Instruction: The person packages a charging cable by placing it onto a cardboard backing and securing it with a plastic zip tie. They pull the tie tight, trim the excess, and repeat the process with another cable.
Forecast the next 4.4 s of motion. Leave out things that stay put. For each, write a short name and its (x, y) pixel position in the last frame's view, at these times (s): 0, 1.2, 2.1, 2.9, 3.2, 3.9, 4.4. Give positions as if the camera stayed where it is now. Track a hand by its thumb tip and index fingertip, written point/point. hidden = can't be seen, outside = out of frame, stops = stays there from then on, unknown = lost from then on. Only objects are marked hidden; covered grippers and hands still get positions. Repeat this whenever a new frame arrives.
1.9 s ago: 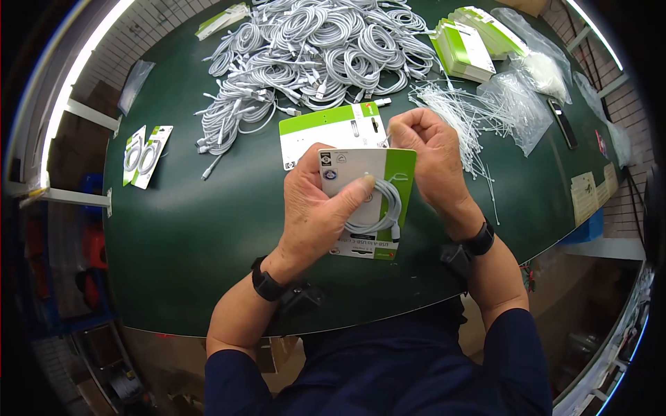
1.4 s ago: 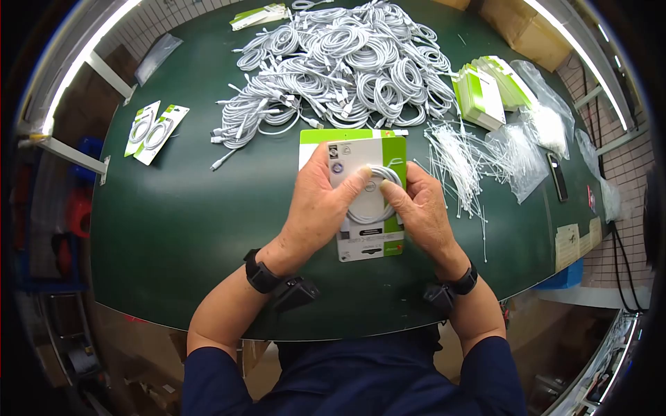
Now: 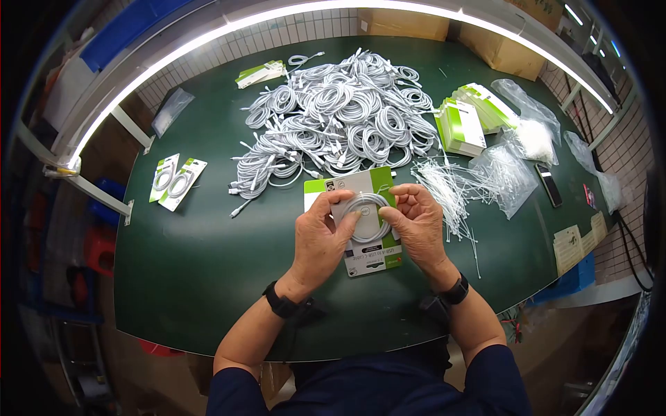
green and white card with coiled cable attached: (364, 224) (314, 222) (180, 196) stops
coiled white charging cable: hidden hidden hidden hidden (265, 109) (356, 249) (376, 209)
left hand: (354, 216)/(348, 193) (304, 235)/(305, 223) (274, 189)/(264, 179) (278, 135)/(274, 135) (268, 97)/(273, 101) (382, 220)/(372, 196) (376, 209)/(364, 182)
right hand: (382, 208)/(390, 192) (379, 213)/(378, 204) (366, 230)/(366, 230) (366, 230)/(368, 230) (365, 231)/(367, 232) (372, 244)/(370, 202) (382, 212)/(378, 204)

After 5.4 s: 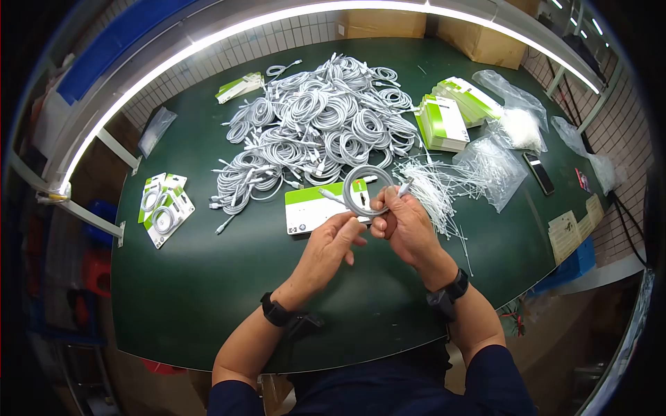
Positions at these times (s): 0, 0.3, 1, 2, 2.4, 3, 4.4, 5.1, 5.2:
coiled white charging cable: (368, 191) (343, 216) (327, 238) (339, 252) (344, 225) (350, 217) (361, 241) (347, 225) (346, 222)
left hand: (353, 217)/(366, 219) (308, 210)/(327, 199) (305, 208)/(319, 208) (329, 245)/(333, 233) (338, 231)/(318, 185) (368, 247)/(375, 225) (356, 259)/(362, 248) (350, 250)/(356, 241) (347, 247)/(354, 235)
right hand: (390, 188)/(379, 201) (368, 203)/(346, 210) (345, 226)/(328, 236) (344, 252)/(353, 260) (358, 225)/(359, 240) (366, 210)/(361, 199) (364, 262)/(363, 243) (357, 244)/(357, 235) (358, 238)/(356, 229)

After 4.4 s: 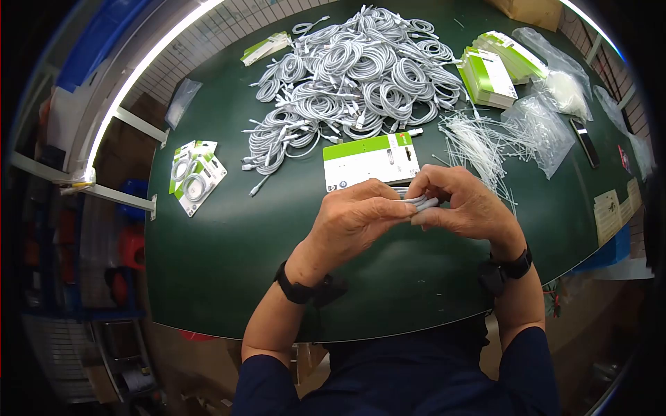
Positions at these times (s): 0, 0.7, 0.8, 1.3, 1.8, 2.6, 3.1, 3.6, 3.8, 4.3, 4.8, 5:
coiled white charging cable: (410, 200) (393, 181) (393, 177) (408, 147) (415, 140) (385, 162) (379, 177) (366, 207) (369, 194) (383, 176) (377, 183) (373, 187)
green and white backing card: (370, 162) (370, 162) (370, 162) (372, 161) (364, 150) (370, 207) (357, 221) (358, 228) (359, 209) (381, 186) (372, 190) (367, 192)
left hand: (404, 220)/(412, 208) (396, 209)/(404, 200) (393, 206)/(402, 193) (367, 187)/(361, 139) (358, 164)/(362, 146) (372, 206)/(373, 203) (375, 244)/(377, 243) (354, 239)/(368, 231) (355, 230)/(367, 221) (379, 210)/(390, 198) (375, 189)/(381, 188) (371, 190)/(376, 185)
right hand: (413, 224)/(412, 203) (405, 203)/(405, 193) (406, 197)/(404, 186) (418, 170)/(417, 159) (422, 161)/(422, 150) (393, 185)/(393, 177) (387, 200)/(388, 193) (383, 233)/(378, 229) (382, 226)/(382, 214) (395, 213)/(392, 200) (386, 223)/(383, 205) (385, 224)/(379, 207)

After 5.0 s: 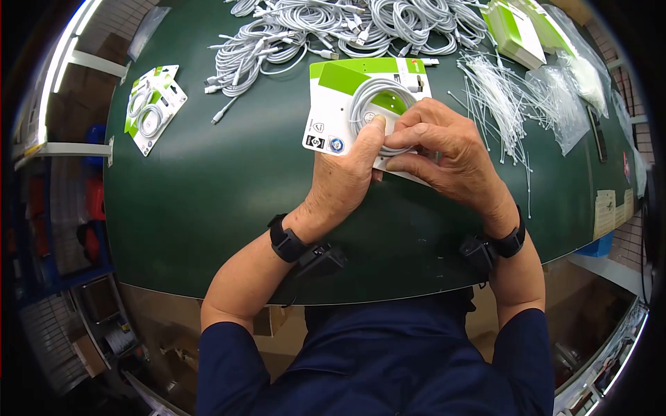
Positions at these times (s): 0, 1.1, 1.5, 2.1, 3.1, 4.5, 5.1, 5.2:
coiled white charging cable: (383, 115) (389, 114) (388, 110) (387, 108) (384, 104) (383, 93) (370, 90) (373, 90)
green and white backing card: (371, 122) (382, 114) (382, 109) (383, 111) (378, 107) (379, 99) (371, 95) (374, 96)
left hand: (380, 119)/(384, 114) (382, 123)/(381, 119) (378, 115)/(380, 112) (378, 116)/(379, 114) (375, 112)/(379, 121) (370, 104)/(365, 100) (360, 98)/(352, 91) (364, 102)/(354, 94)
right hand: (393, 167)/(390, 143) (390, 165)/(391, 140) (398, 162)/(393, 139) (395, 157)/(397, 136) (391, 146)/(393, 130) (421, 131)/(426, 107) (463, 106)/(471, 107) (463, 104)/(470, 104)

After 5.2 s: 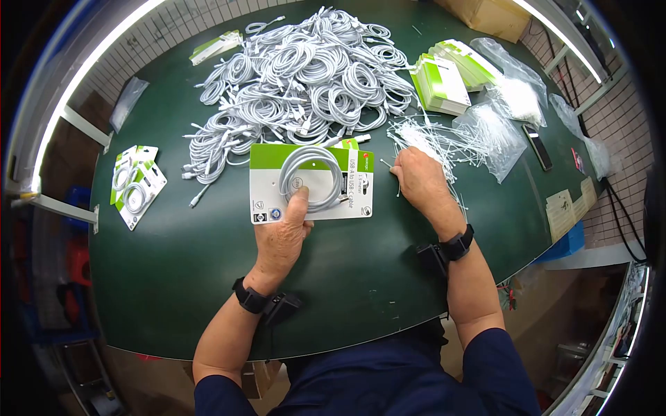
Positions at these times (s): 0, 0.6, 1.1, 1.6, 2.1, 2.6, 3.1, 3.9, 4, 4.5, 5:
coiled white charging cable: (311, 179) (359, 226) (395, 272) (376, 268) (358, 265) (340, 261) (406, 273) (307, 155) (309, 155) (320, 159) (322, 162)
green and white backing card: (312, 183) (343, 224) (361, 273) (364, 299) (364, 299) (367, 298) (362, 277) (312, 157) (311, 155) (316, 161) (321, 166)
white plastic zip tie: (399, 179) (408, 173) (383, 175) (382, 260) (372, 256) (365, 270) (359, 232) (327, 201) (326, 201) (332, 212) (337, 214)
left hand: (304, 190)/(298, 183) (339, 241)/(338, 219) (339, 278)/(354, 262) (349, 300)/(365, 285) (346, 301)/(364, 283) (351, 293)/(364, 280) (346, 277)/(358, 257) (300, 166)/(296, 154) (303, 165)/(300, 156) (312, 167)/(313, 166) (315, 170)/(313, 167)
right hand: (394, 169)/(400, 167) (403, 144)/(403, 146) (382, 177)/(381, 172) (370, 267)/(368, 257) (364, 258)/(359, 251) (363, 272)/(359, 269) (374, 207)/(370, 182) (338, 216)/(333, 201) (335, 228)/(328, 219) (347, 197)/(350, 188) (348, 200)/(346, 192)

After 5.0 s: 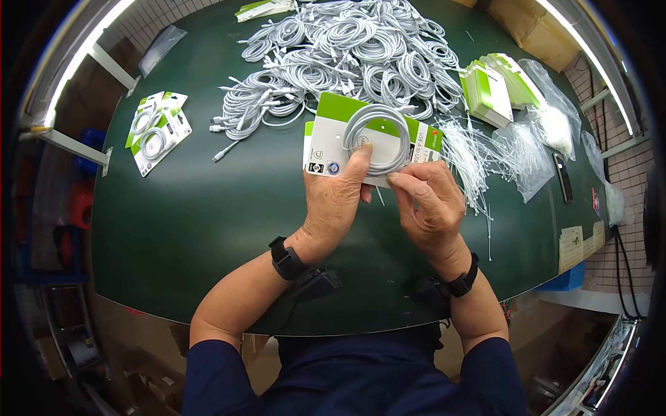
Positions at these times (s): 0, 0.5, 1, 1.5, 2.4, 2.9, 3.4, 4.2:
coiled white charging cable: (377, 139) (384, 145) (392, 148) (395, 152) (393, 144) stops
green and white backing card: (375, 142) (378, 146) (386, 149) (389, 150) (387, 141) (391, 143) stops
white plastic zip tie: (381, 196) (382, 198) (384, 201) (380, 201) (391, 214) (399, 219) (411, 190) (413, 169)
left hand: (369, 145)/(366, 143) (376, 157)/(371, 149) (381, 168)/(385, 151) (384, 165)/(383, 156) (381, 153)/(379, 143) unknown
right hand: (392, 184)/(397, 175) (382, 192)/(388, 188) (383, 190)/(391, 181) (383, 186)/(388, 180) (383, 201)/(390, 200) (379, 207)/(391, 206) (392, 187)/(409, 185) (406, 184)/(408, 166)

